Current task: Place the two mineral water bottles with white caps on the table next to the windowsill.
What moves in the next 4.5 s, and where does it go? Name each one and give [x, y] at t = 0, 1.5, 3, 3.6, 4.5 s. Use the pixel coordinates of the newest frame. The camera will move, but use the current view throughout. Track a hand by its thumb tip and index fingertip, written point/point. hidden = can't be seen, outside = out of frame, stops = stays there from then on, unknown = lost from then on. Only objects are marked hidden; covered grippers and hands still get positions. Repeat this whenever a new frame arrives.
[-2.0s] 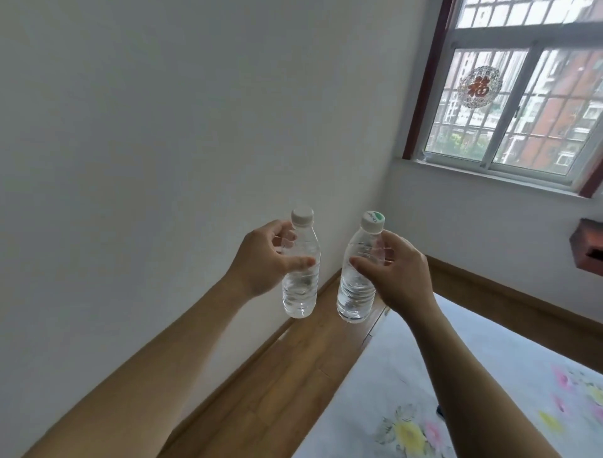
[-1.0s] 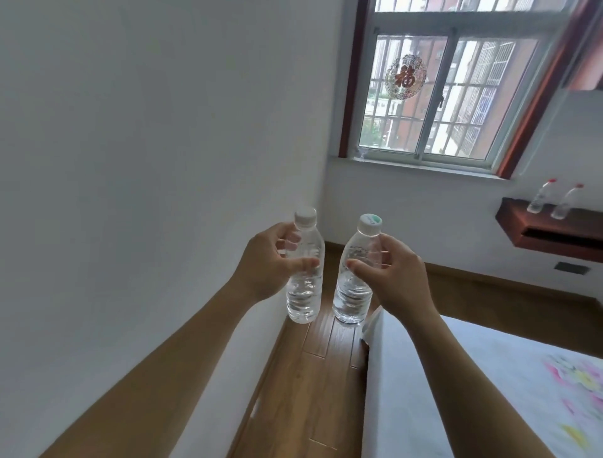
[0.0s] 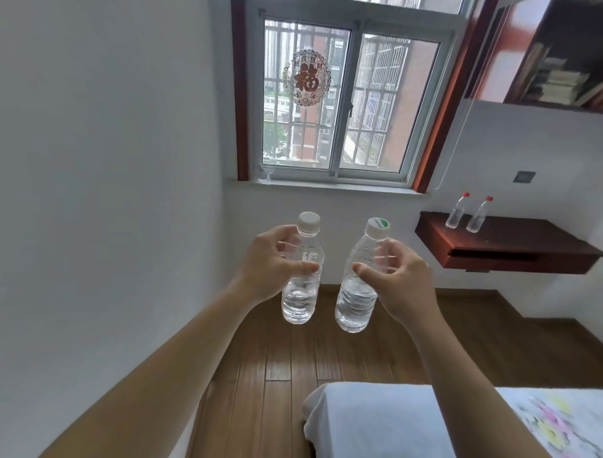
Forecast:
clear water bottle with plain white cap: [302, 270] [408, 161] [517, 180] [512, 197] [506, 204]
water bottle with green logo on white cap: [362, 277] [424, 165] [536, 185] [528, 198] [524, 206]
left hand: [319, 266]/[307, 233] [415, 164]/[417, 155] [520, 183]/[516, 176] [513, 200]/[508, 195] [506, 209]/[503, 200]
right hand: [355, 262]/[376, 238] [428, 167]/[438, 163] [531, 189]/[538, 185] [521, 204]/[521, 198] [519, 212]/[516, 205]

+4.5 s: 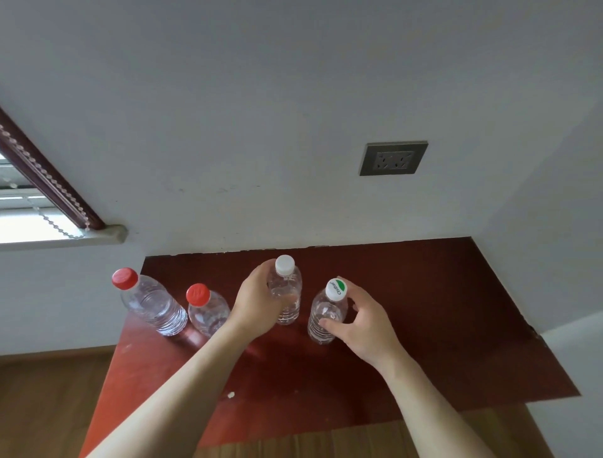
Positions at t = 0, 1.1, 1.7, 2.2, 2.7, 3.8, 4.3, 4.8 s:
clear water bottle with plain white cap: [285, 290] [275, 308] [275, 308] [275, 308] hidden hidden hidden hidden
water bottle with green logo on white cap: [328, 313] [317, 334] [317, 334] [317, 334] hidden hidden hidden hidden
left hand: [294, 297]/[288, 265] [258, 295]/[258, 277] [8, 386]/[41, 327] outside unknown
right hand: [320, 321]/[334, 278] [347, 313]/[358, 269] [203, 309]/[213, 246] outside outside unknown

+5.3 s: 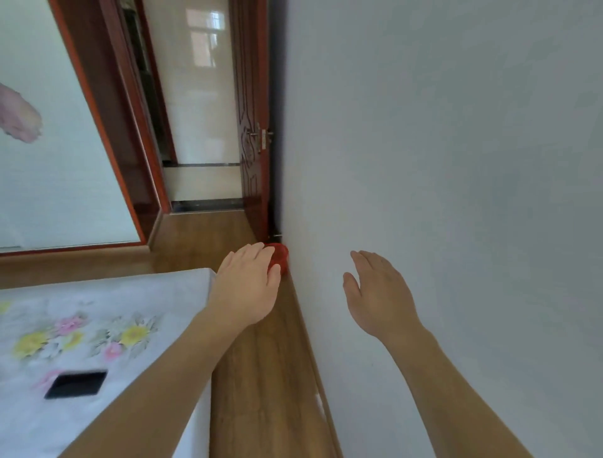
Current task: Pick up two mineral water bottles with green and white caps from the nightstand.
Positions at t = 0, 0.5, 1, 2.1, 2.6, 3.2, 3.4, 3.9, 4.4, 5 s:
left hand: [278, 259]/[273, 241] [206, 197]/[201, 188] [202, 158]/[197, 155] [151, 121]/[142, 121] [105, 118]/[95, 118] [41, 114]/[30, 117] [14, 110]/[1, 113] outside outside outside
right hand: [349, 272]/[354, 250] [252, 186]/[258, 178] [244, 151]/[245, 143] [181, 114]/[179, 111] [133, 111]/[127, 108] [66, 104]/[58, 103] [35, 100]/[24, 98] outside outside outside

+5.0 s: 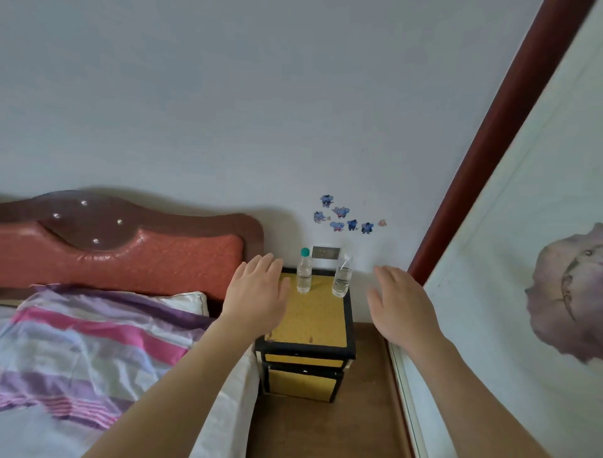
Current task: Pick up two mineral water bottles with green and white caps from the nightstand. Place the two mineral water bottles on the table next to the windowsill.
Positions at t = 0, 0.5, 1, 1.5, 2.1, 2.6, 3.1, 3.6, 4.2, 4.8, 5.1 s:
water bottle with green cap: [304, 272] [304, 272] [304, 272] [304, 270] [303, 253] [296, 204] [245, 199] [13, 335] hidden hidden hidden
clear water bottle with plain white cap: [343, 277] [343, 277] [344, 275] [344, 279] [344, 258] [338, 211] [296, 197] [132, 282] hidden hidden hidden
left hand: [286, 274]/[283, 258] [308, 235]/[304, 229] [310, 247]/[306, 237] [313, 268]/[301, 252] [312, 252]/[305, 238] [305, 203]/[297, 188] [263, 195]/[245, 178] [49, 319]/outside unknown
right hand: [371, 284]/[372, 272] [356, 238]/[358, 230] [339, 273]/[344, 257] [337, 275]/[343, 263] [336, 252]/[345, 239] [330, 204]/[339, 189] [293, 195]/[294, 172] [110, 303]/[106, 256] unknown

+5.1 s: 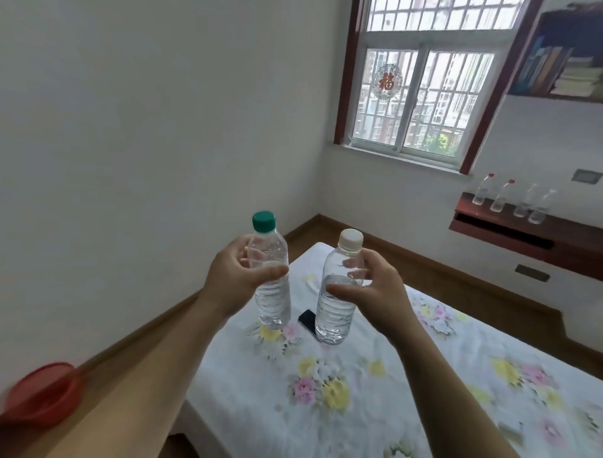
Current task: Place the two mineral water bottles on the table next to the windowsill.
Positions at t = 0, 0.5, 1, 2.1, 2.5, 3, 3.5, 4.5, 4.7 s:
water bottle with green cap: [269, 271] [171, 212] [111, 180] [158, 144] [200, 137] [244, 130] [288, 128] [364, 128] [380, 130]
clear water bottle with plain white cap: [340, 288] [230, 212] [160, 187] [177, 148] [218, 142] [258, 134] [300, 132] [367, 131] [383, 133]
left hand: [285, 270]/[272, 245] [185, 207]/[172, 196] [118, 176]/[115, 166] [161, 143]/[163, 137] [202, 134]/[205, 131] [247, 127]/[248, 123] [290, 126]/[293, 123] [365, 126]/[371, 123] [381, 129]/[387, 125]
right hand: [328, 284]/[346, 249] [219, 211]/[233, 189] [149, 185]/[168, 172] [172, 146]/[186, 139] [213, 139]/[224, 133] [254, 131]/[266, 127] [297, 129]/[308, 126] [366, 129]/[376, 126] [382, 131]/[392, 128]

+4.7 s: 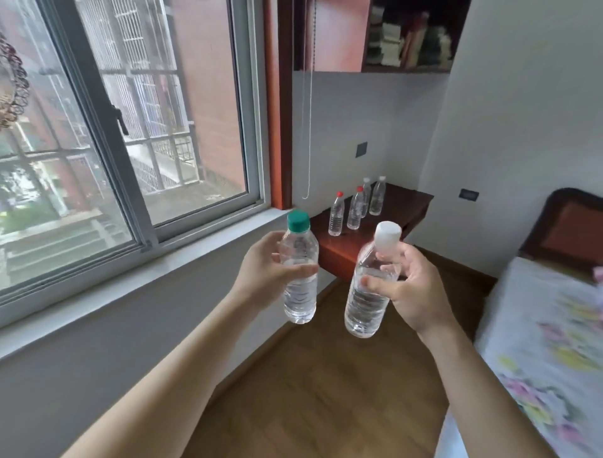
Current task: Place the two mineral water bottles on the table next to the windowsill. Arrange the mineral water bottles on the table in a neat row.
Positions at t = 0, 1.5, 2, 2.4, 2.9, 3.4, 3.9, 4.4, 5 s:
water bottle with green cap: [300, 269] [420, 157] [410, 150] [402, 150] [390, 171] [384, 187] stops
clear water bottle with plain white cap: [373, 281] [447, 175] [427, 162] [413, 160] [395, 182] [389, 196] stops
left hand: [316, 269]/[300, 238] [429, 153]/[418, 147] [417, 146]/[407, 142] [409, 147]/[397, 144] [397, 167]/[385, 166] [391, 183]/[378, 181] [390, 183]/[378, 181] [390, 183]/[377, 181] [393, 169]/[382, 168]
right hand: [360, 276]/[377, 245] [445, 161]/[450, 151] [429, 151]/[431, 142] [420, 149]/[417, 142] [406, 171]/[399, 165] [400, 185]/[392, 179] [402, 183]/[392, 176] [401, 177]/[393, 173] [405, 167]/[397, 163]

